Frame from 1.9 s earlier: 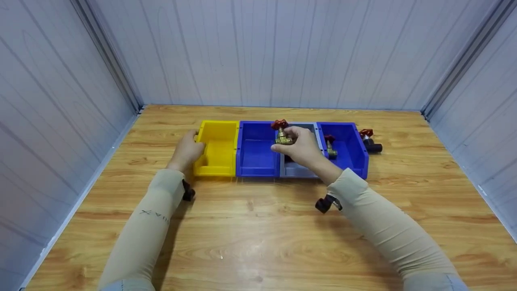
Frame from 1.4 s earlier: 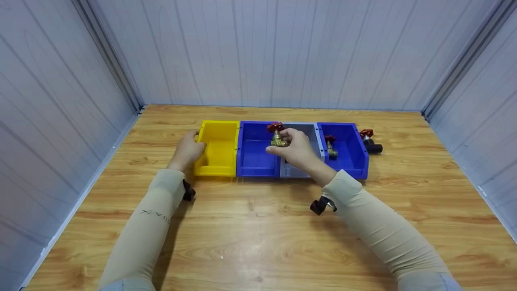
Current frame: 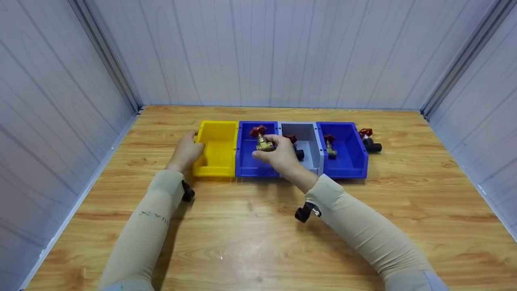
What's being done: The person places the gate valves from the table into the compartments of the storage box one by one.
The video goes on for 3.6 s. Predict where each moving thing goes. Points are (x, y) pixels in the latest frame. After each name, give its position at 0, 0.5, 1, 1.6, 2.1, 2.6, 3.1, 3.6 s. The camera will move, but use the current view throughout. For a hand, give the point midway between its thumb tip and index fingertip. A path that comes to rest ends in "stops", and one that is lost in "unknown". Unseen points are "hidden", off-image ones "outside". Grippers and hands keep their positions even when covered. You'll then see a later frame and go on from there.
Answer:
brass gate valve with red handwheel: hidden (261, 140) (258, 141) (253, 141) (251, 142) (249, 142) (249, 144) (249, 148)

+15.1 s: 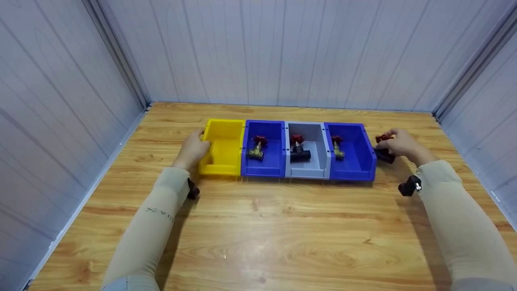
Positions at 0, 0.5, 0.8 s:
black gate valve with red handwheel: (385, 150) (387, 141) (386, 137)
right hand: (377, 140) (378, 132) (378, 127)

